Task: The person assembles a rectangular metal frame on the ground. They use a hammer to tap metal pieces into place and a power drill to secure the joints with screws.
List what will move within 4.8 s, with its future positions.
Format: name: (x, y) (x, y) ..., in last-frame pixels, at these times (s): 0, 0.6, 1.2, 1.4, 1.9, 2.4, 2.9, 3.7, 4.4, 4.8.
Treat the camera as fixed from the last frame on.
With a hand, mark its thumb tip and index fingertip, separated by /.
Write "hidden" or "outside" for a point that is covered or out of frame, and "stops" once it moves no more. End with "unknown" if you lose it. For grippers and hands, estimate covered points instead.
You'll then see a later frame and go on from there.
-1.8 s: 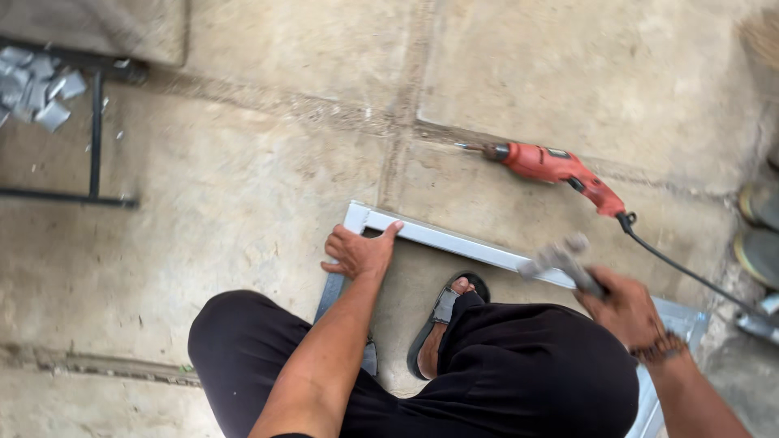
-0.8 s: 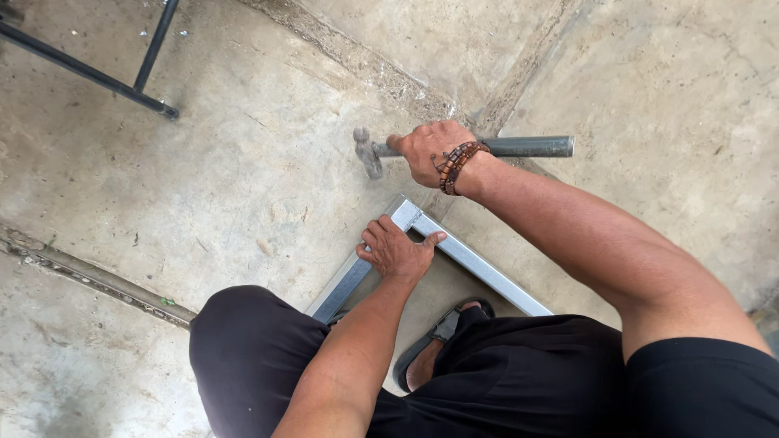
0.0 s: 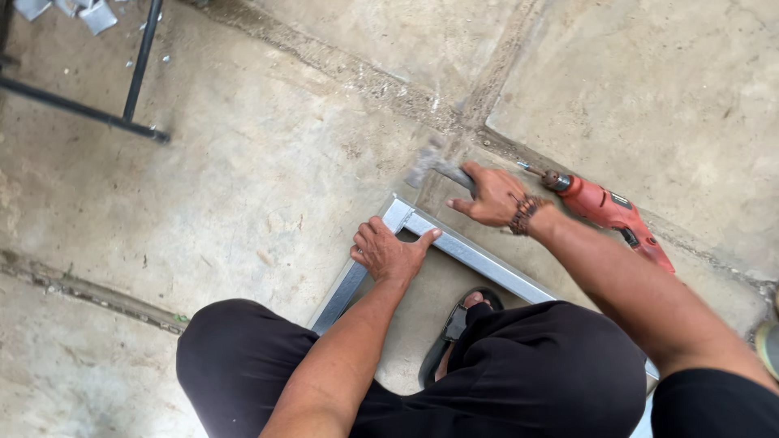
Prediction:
hammer with grey metal handle: (487, 191) (509, 192) stops
rectangular silver metal frame: (517, 285) (526, 294) (535, 294) (537, 293) (547, 303) (537, 302) (541, 303) (553, 309) (539, 307) (526, 295)
left hand: (439, 235)/(382, 226) (429, 237)/(370, 227) (419, 238)/(368, 215) (421, 240)/(371, 214) (423, 241)/(372, 195) (415, 244)/(370, 214) (418, 239)/(372, 210) (412, 241)/(369, 213) (398, 239)/(359, 219) (405, 222)/(370, 205)
right hand: (451, 205)/(463, 174) (462, 215)/(479, 184) (443, 261)/(438, 235) (441, 262)/(437, 236) (443, 264)/(440, 237) (444, 270)/(439, 239) (441, 264)/(440, 238) (472, 288)/(488, 264) (468, 284)/(485, 267) (465, 275)/(488, 267)

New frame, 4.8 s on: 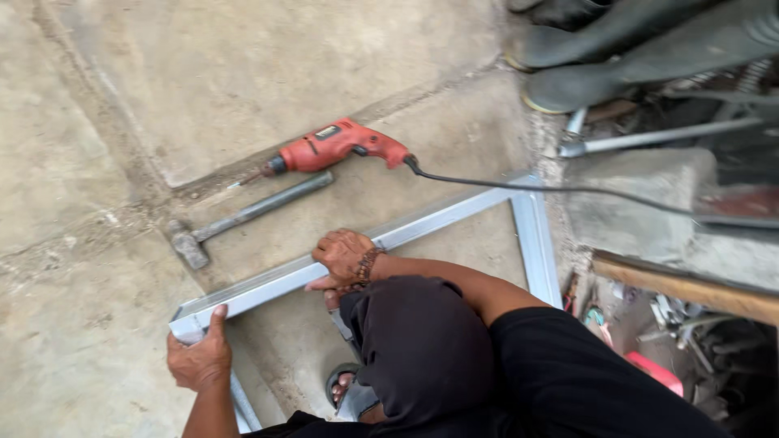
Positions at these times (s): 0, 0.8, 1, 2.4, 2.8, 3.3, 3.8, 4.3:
hammer with grey metal handle: (247, 214) (247, 214) (247, 214) (247, 214) (247, 214) (267, 207) (212, 190) (193, 208)
left hand: (227, 304)/(189, 322) (243, 287)/(219, 302) (247, 281)/(229, 284) (300, 273)/(256, 302) (299, 279)/(255, 304) (306, 266)/(258, 298) (310, 252)/(271, 288) (312, 248)/(272, 284)
right hand: (310, 288)/(323, 259) (383, 255)/(384, 234) (386, 250)/(389, 230) (235, 264)/(221, 270) (219, 279)/(241, 306) (242, 220)/(230, 213) (213, 210)/(203, 225) (199, 239)/(202, 235)

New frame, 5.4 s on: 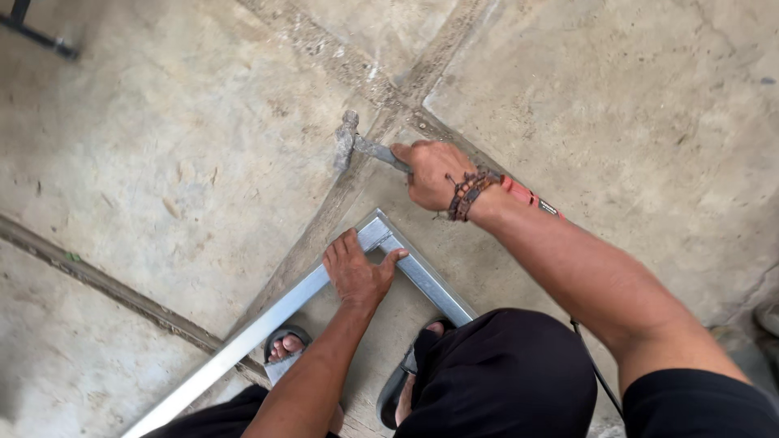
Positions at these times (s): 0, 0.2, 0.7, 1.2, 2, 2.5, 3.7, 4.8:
hammer with grey metal handle: (420, 168) (427, 180) (429, 167) (439, 159) (513, 71) stops
red corded power drill: (533, 201) (533, 201) (533, 201) (533, 201) (533, 201) (533, 201) (535, 215) (431, 270)
rectangular silver metal frame: (460, 314) (458, 315) (456, 314) (459, 315) (437, 296) (435, 296) (471, 319) (470, 317)
left hand: (408, 254)/(353, 230) (402, 258)/(345, 233) (402, 259)/(344, 235) (402, 261)/(345, 236) (398, 275)/(345, 247) (399, 275)/(348, 250) (415, 244)/(367, 223) (428, 237)/(384, 217)
right hand: (418, 179)/(395, 154) (419, 188)/(398, 160) (401, 189)/(395, 183) (405, 172)/(400, 178) (492, 86)/(493, 63) (495, 85)/(498, 62) (554, 225)/(527, 232) (498, 308)/(516, 274)

